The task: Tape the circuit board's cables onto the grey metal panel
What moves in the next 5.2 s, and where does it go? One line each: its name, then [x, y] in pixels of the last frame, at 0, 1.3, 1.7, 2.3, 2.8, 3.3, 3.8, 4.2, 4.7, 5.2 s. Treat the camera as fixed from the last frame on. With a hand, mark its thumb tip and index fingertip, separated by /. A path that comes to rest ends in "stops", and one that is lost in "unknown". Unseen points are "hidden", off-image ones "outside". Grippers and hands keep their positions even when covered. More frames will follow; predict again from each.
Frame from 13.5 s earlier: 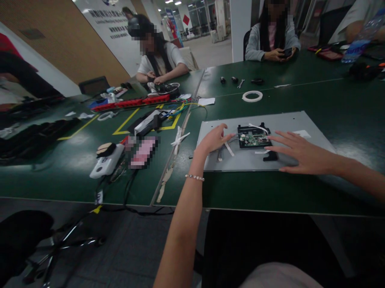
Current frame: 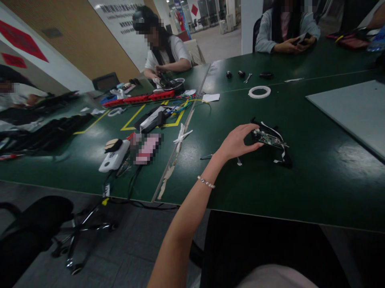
circuit board in black frame with cables: [269, 140] [248, 127] [239, 130] stops
white tape strip: [273, 130] [245, 119] stops
white tape strip: hidden [297, 164] [306, 165] [293, 149] [274, 126] [271, 128] [268, 129] [263, 123] [265, 128] [265, 129]
white tape strip: hidden hidden hidden hidden [253, 144] [249, 151] [251, 153] [266, 155] [272, 150] [232, 139]
left hand: [261, 145]/[261, 129] [249, 132]/[249, 123] [297, 164]/[298, 160] [292, 155]/[294, 155] [277, 134]/[275, 138] [272, 138]/[271, 140] [270, 136]/[269, 139] [266, 123]/[265, 127] [267, 126]/[266, 130] unknown

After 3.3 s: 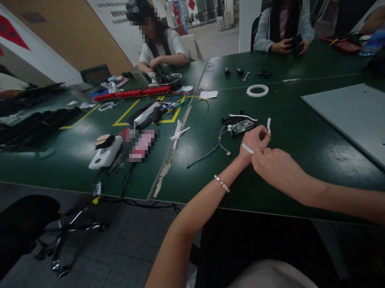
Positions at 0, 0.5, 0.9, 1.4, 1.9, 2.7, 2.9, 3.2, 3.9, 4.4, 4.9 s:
white tape strip: [269, 126] [266, 127] [261, 121] [263, 126] [263, 127] [263, 128] [258, 120] [261, 120] [245, 137] [240, 147] [230, 140]
white tape strip: [248, 149] [249, 150] [265, 152] [271, 148] [232, 135] [237, 160] [239, 160] [238, 160] [241, 161] [241, 162] [228, 151]
left hand: [270, 136]/[269, 138] [268, 135]/[266, 137] [264, 121]/[263, 125] [266, 124]/[265, 128] unknown
right hand: [264, 159]/[263, 164] [261, 163]/[263, 162] [268, 164]/[258, 159] [273, 139]/[269, 118] [251, 147]/[240, 144] [267, 152]/[255, 133] [280, 121]/[275, 118] [267, 129]/[263, 126] [258, 143]/[256, 147] [246, 155]/[250, 165] [311, 101]/[302, 104]

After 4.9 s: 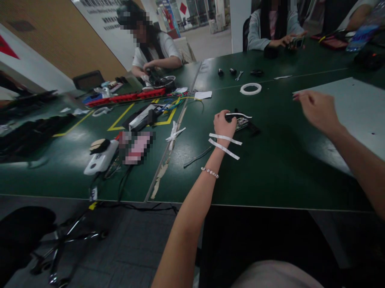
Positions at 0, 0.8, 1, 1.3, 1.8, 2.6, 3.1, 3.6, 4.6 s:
grey metal panel: [351, 114] [346, 115] [340, 117] [333, 119] [330, 119] [308, 136] [301, 140] [292, 139] [266, 140]
circuit board in black frame with cables: [241, 123] [243, 126] [243, 125] [243, 127] [243, 115] [241, 121] [247, 127] [250, 130] [259, 131]
white tape strip: [239, 114] [239, 114] [239, 114] [239, 114] [247, 101] [247, 109] [255, 117] [258, 120] [265, 120]
white tape strip: [226, 138] [223, 138] [222, 139] [221, 139] [216, 136] [213, 137] [218, 139] [220, 140] [228, 143]
white tape strip: [224, 149] [221, 148] [218, 148] [217, 148] [212, 147] [208, 146] [213, 148] [214, 149] [223, 153]
left hand: [233, 118]/[231, 113] [237, 127]/[236, 125] [244, 135]/[239, 122] [242, 137]/[235, 126] [241, 126]/[234, 115] [238, 132]/[234, 120] [243, 139]/[241, 126] [245, 142]/[244, 128] [254, 144]/[251, 129]
right hand: [300, 95]/[293, 99] [306, 111]/[316, 109] [296, 115]/[305, 110] [286, 120]/[292, 110] [276, 124]/[281, 113] [280, 142]/[268, 140] [335, 108]/[352, 103] [315, 110]/[325, 105] [288, 122]/[293, 109]

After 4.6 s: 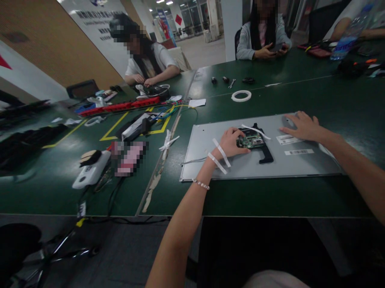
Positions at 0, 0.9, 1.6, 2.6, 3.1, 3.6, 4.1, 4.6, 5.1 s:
white tape strip: [256, 130] [257, 129] [265, 118] [257, 132] [257, 133] [266, 141] [262, 138] [241, 126] [237, 131]
white tape strip: [217, 162] [219, 164] [220, 163] [213, 160] [213, 159] [224, 166] [217, 162] [218, 161] [220, 160]
left hand: [248, 152]/[245, 138] [251, 151]/[248, 137] [251, 151]/[248, 138] [247, 132]/[248, 137] [245, 135]/[243, 140] [258, 143]/[254, 149] [252, 139]/[248, 143] [230, 131]/[230, 136] [228, 135]/[226, 138]
right hand: [281, 129]/[285, 116] [266, 133]/[271, 136] [273, 124]/[272, 124] [269, 130]/[267, 130] [268, 132]/[268, 133] [277, 138]/[280, 139] [274, 137]/[275, 138] [250, 121]/[251, 121] [245, 126]/[246, 126]

